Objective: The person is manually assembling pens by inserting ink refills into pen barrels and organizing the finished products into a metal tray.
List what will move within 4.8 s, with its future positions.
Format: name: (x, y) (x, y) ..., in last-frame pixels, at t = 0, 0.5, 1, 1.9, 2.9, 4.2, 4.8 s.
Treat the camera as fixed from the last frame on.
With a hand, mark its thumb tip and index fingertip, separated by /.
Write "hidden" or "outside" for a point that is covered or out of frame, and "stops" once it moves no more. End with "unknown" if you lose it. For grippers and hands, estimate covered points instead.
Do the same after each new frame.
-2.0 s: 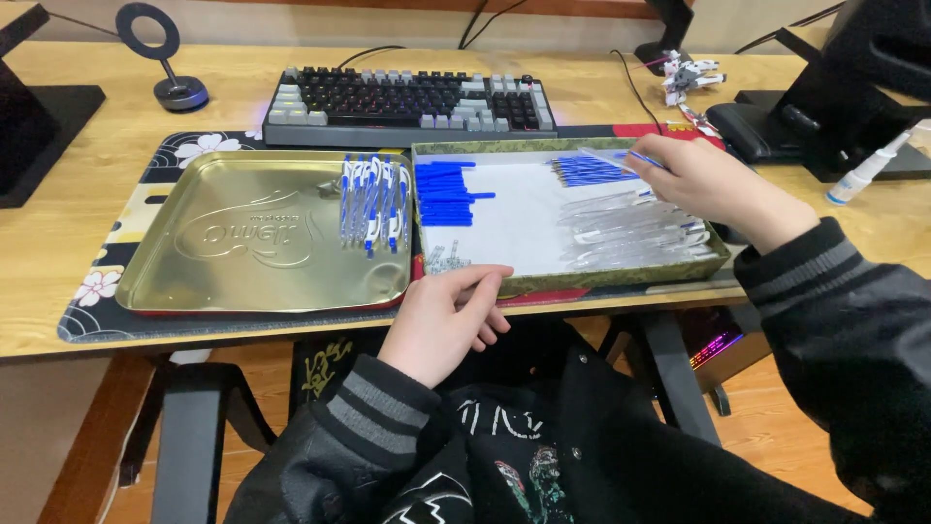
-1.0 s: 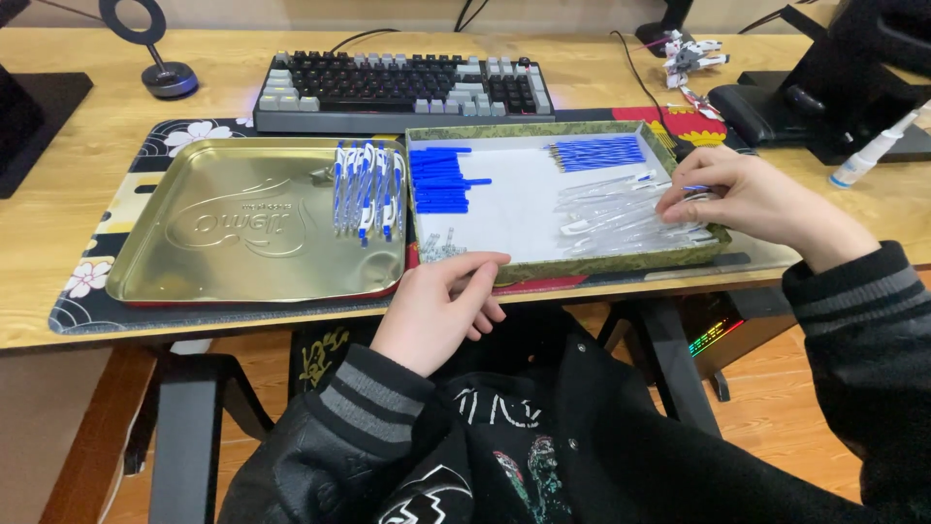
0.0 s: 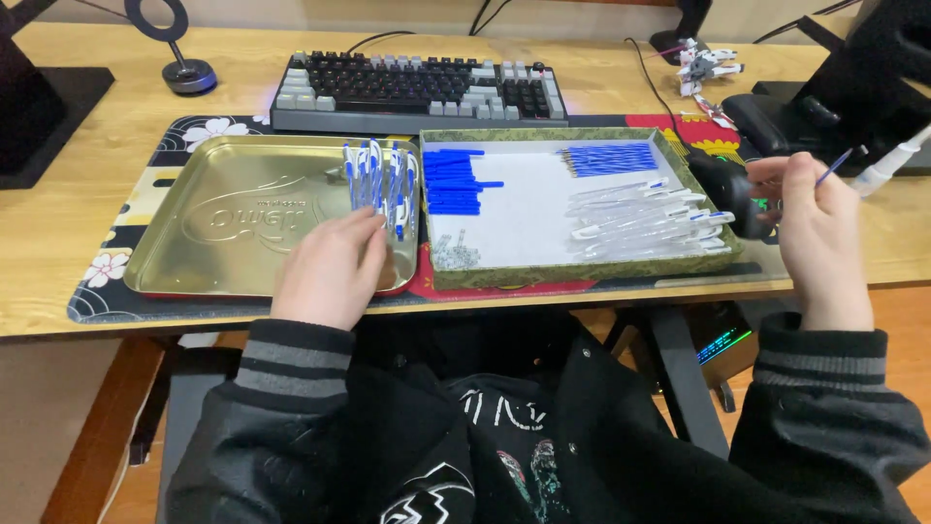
blue ink refill: (829, 170) (840, 169) (821, 173) (803, 179) (675, 214) (569, 245) (566, 229)
clear pen with white clip: (354, 182) (326, 184) (323, 191) (287, 210) (579, 225) (464, 253) (495, 261)
clear pen with white clip: (364, 178) (343, 182) stops
left hand: (384, 232)/(387, 220) (337, 222)/(339, 226) (310, 225)/(306, 219) (293, 229)/(279, 219) (507, 274)/(517, 265) (454, 216)/(467, 199) (495, 248)/(499, 215)
right hand: (800, 154)/(750, 175) (808, 149)/(752, 172) (792, 147)/(735, 173) (783, 148)/(726, 174) (611, 193)/(575, 194) (539, 241)/(501, 232) (555, 220)/(511, 231)

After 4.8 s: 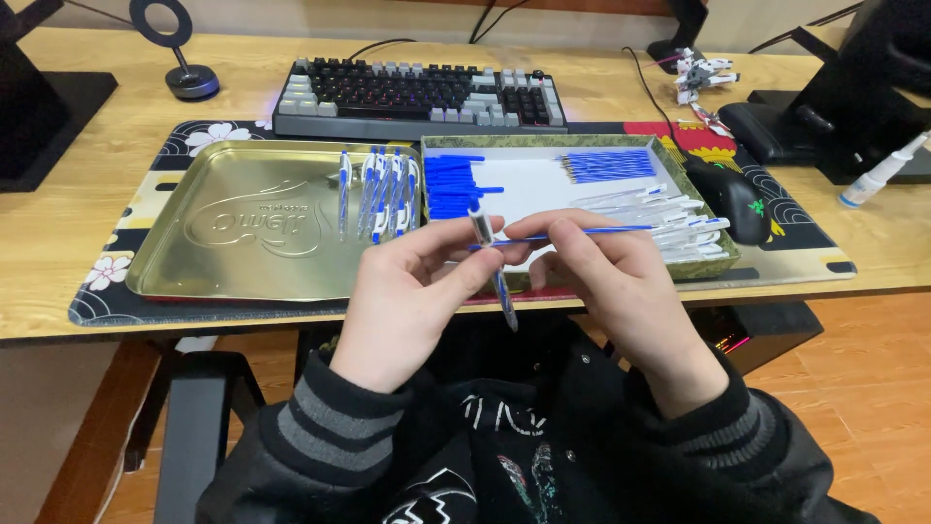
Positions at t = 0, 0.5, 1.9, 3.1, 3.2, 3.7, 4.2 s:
blue ink refill: (564, 236) (634, 195) (639, 224) (578, 259) (576, 258) (606, 209) (487, 140)
clear pen with white clip: (495, 268) (507, 287) (486, 278) (475, 271) (479, 274) (467, 238) (464, 232)
blue pen plunger: hidden hidden (549, 258) (520, 270) (521, 271) (549, 220) hidden
left hand: (495, 255)/(498, 222) (523, 282)/(517, 261) (522, 276)/(524, 280) (516, 280)/(517, 264) (515, 281)/(520, 261) (466, 229)/(490, 254) (466, 229)/(487, 253)
right hand: (554, 227)/(510, 238) (593, 198)/(554, 178) (580, 229)/(555, 240) (536, 281)/(522, 272) (541, 282)/(528, 273) (556, 230)/(544, 205) (479, 162)/(465, 160)

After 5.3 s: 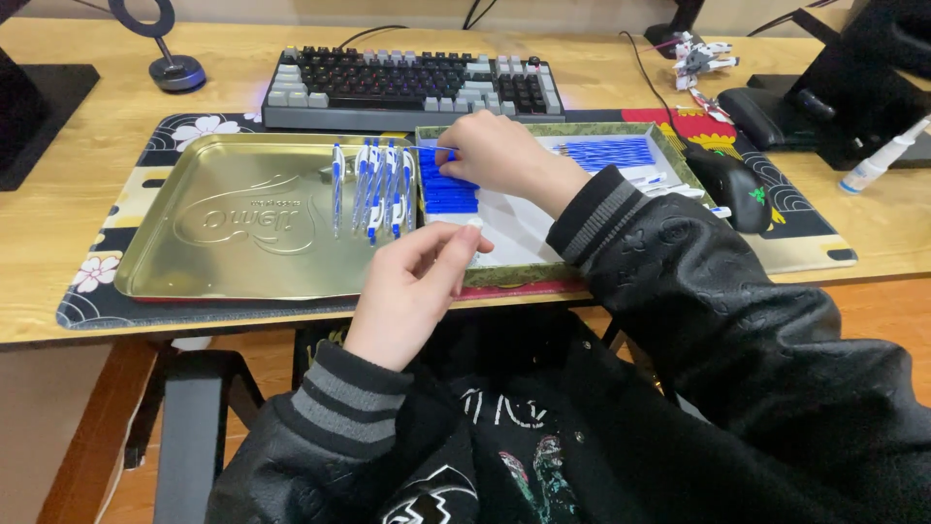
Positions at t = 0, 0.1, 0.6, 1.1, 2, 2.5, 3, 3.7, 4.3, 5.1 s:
blue ink refill: (433, 147) (431, 148) (504, 131) (558, 222) (566, 162) (571, 124) (504, 200) (469, 225) (553, 108) (613, 124)
clear pen with white clip: (471, 230) (482, 238) (470, 331) (467, 228) (621, 57) (560, 133) (485, 189) (459, 222) (548, 111) (612, 121)
blue ink refill: hidden hidden hidden hidden (513, 212) (486, 200) (588, 292) (548, 256) (498, 152) (595, 160)
small metal spring: hidden hidden hidden hidden (523, 178) (490, 164) (473, 236) hidden hidden hidden
left hand: (474, 231)/(488, 249) (481, 239)/(499, 254) (516, 279)/(534, 272) (416, 201)/(416, 196) (508, 257)/(516, 252) (494, 245)/(499, 240) (564, 327)/(567, 311) (536, 293)/(546, 283) (495, 250)/(502, 224) (514, 287)/(522, 257)
right hand: (446, 170)/(445, 168) (444, 172)/(443, 169) (464, 144)/(485, 174) (515, 259)/(488, 213) outside/(724, 13) (497, 151)/(494, 162) (474, 230)/(465, 226) (465, 262)/(463, 268) (495, 149)/(483, 157) (612, 151)/(617, 151)

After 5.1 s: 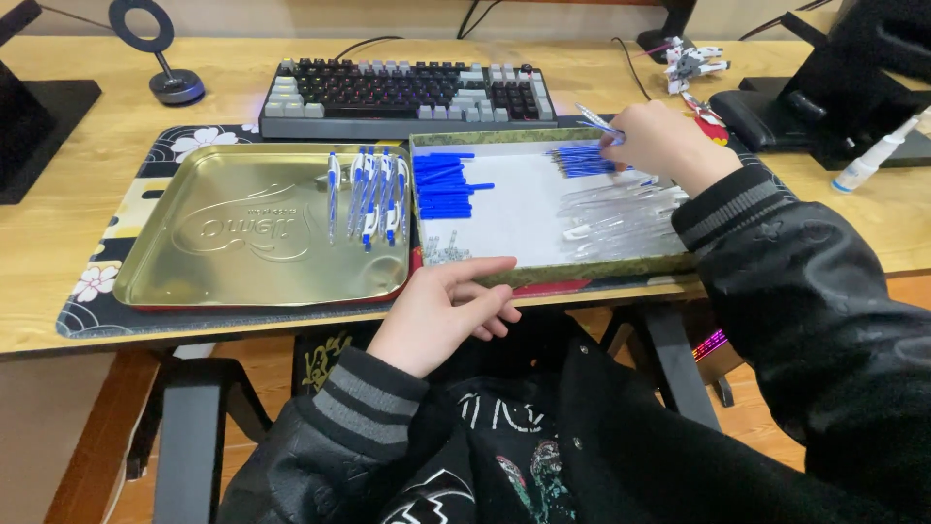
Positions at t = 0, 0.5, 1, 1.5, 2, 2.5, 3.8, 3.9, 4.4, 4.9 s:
blue ink refill: (605, 130) (629, 155) (658, 177) (670, 178) (684, 173) (717, 139) (708, 169) (707, 166) (794, 133) (755, 146)
clear pen with white clip: (605, 127) (613, 149) (619, 189) (615, 192) (613, 191) (613, 191) hidden hidden hidden hidden
clear pen with white clip: (332, 196) (332, 196) (332, 196) (332, 196) (332, 196) (317, 198) (233, 233) (234, 232) (248, 164) (308, 151)
clear pen with white clip: hidden hidden hidden hidden (358, 187) (343, 184) (340, 193) stops
left hand: (507, 292)/(515, 262) (505, 291)/(515, 263) (495, 291)/(512, 263) (418, 237)/(443, 220) (353, 232)/(355, 211) (346, 239)/(343, 223) (247, 248)/(211, 261) (249, 248)/(229, 267) (248, 214)/(245, 210) (309, 210)/(306, 150)
right hand: (606, 155)/(610, 156) (622, 174)/(630, 176) (637, 204)/(630, 203) (651, 206)/(643, 208) (651, 201)/(658, 206) (696, 145)/(688, 177) (710, 174)/(699, 155) (708, 172)/(699, 155) (779, 137)/(761, 121) (745, 149)/(731, 149)

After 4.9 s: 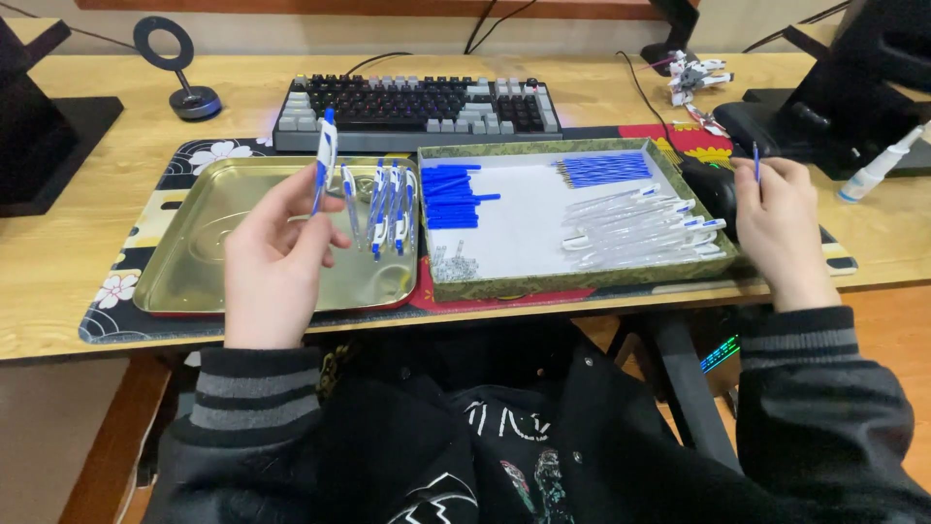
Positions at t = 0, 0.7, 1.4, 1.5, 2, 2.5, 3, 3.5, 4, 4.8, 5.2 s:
blue ink refill: (756, 163) (752, 137) (699, 169) (623, 225) (547, 265) (557, 248) (545, 270) (551, 235) (598, 203) (606, 195) (622, 184)
clear pen with white clip: (323, 166) (343, 182) (423, 220) (458, 227) (448, 261) (478, 269) (474, 263) (488, 274) (489, 283) (507, 310) (516, 303)
blue pen plunger: hidden hidden hidden hidden hidden hidden hidden hidden hidden (548, 235) (559, 202)
left hand: (321, 222)/(320, 164) (340, 209)/(342, 193) (411, 222)/(432, 221) (455, 237)/(469, 235) (457, 229)/(467, 230) (479, 241)/(475, 228) (472, 245)/(458, 232) (503, 267)/(499, 253) (507, 275)/(501, 263) (519, 301)/(532, 302) (518, 311)/(534, 308)
right hand: (746, 167)/(733, 166) (739, 137)/(730, 140) (676, 159)/(615, 206) (605, 188)/(557, 223) (508, 248)/(496, 224) (508, 247)/(498, 236) (490, 256)/(480, 247) (517, 238)/(501, 246) (586, 197)/(543, 188) (566, 212)/(533, 211) (577, 202)/(567, 191)

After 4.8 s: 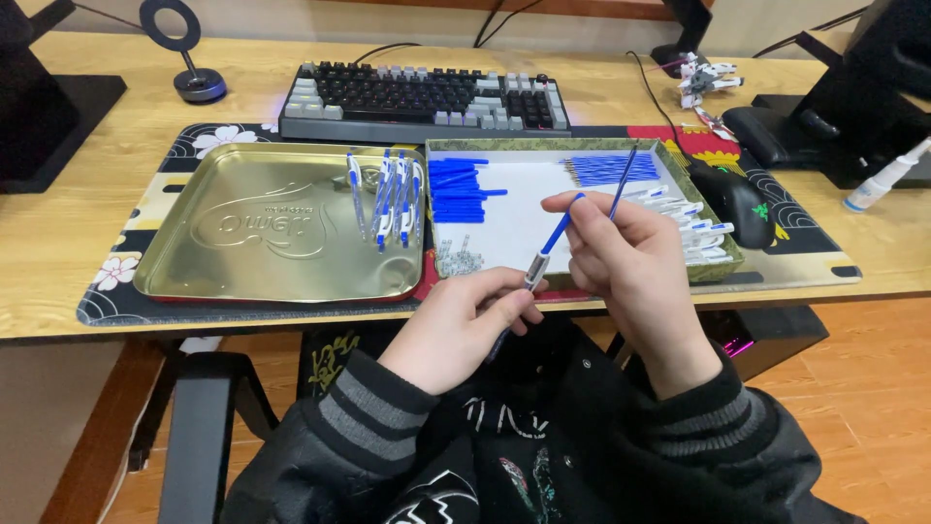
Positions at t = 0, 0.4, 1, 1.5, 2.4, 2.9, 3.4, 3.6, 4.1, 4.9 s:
blue ink refill: (620, 189) (637, 178) (464, 197) (438, 198) (444, 201) (440, 199) (438, 192) (470, 157) (584, 270) (700, 184)
clear pen with white clip: (518, 303) (526, 296) (547, 324) (547, 322) (548, 324) (552, 326) (550, 327) (526, 343) (515, 314) (579, 227)
blue pen plunger: (560, 229) (572, 195) (458, 220) (447, 217) (447, 216) (444, 216) (446, 215) (462, 220) stops
left hand: (528, 295)/(541, 296) (527, 305)/(543, 302) (542, 338)/(556, 337) (536, 337)/(554, 337) (540, 336)/(554, 339) (544, 340)/(558, 343) (537, 341)/(549, 332) (534, 329)/(550, 303) (515, 291)/(520, 279) (521, 289)/(522, 294)
right hand: (579, 205)/(544, 203) (590, 195)/(580, 184) (475, 214)/(477, 216) (459, 225)/(461, 213) (464, 217)/(467, 209) (453, 228)/(459, 217) (452, 203)/(449, 207) (483, 177)/(470, 186) (551, 292)/(522, 284) (620, 196)/(604, 186)

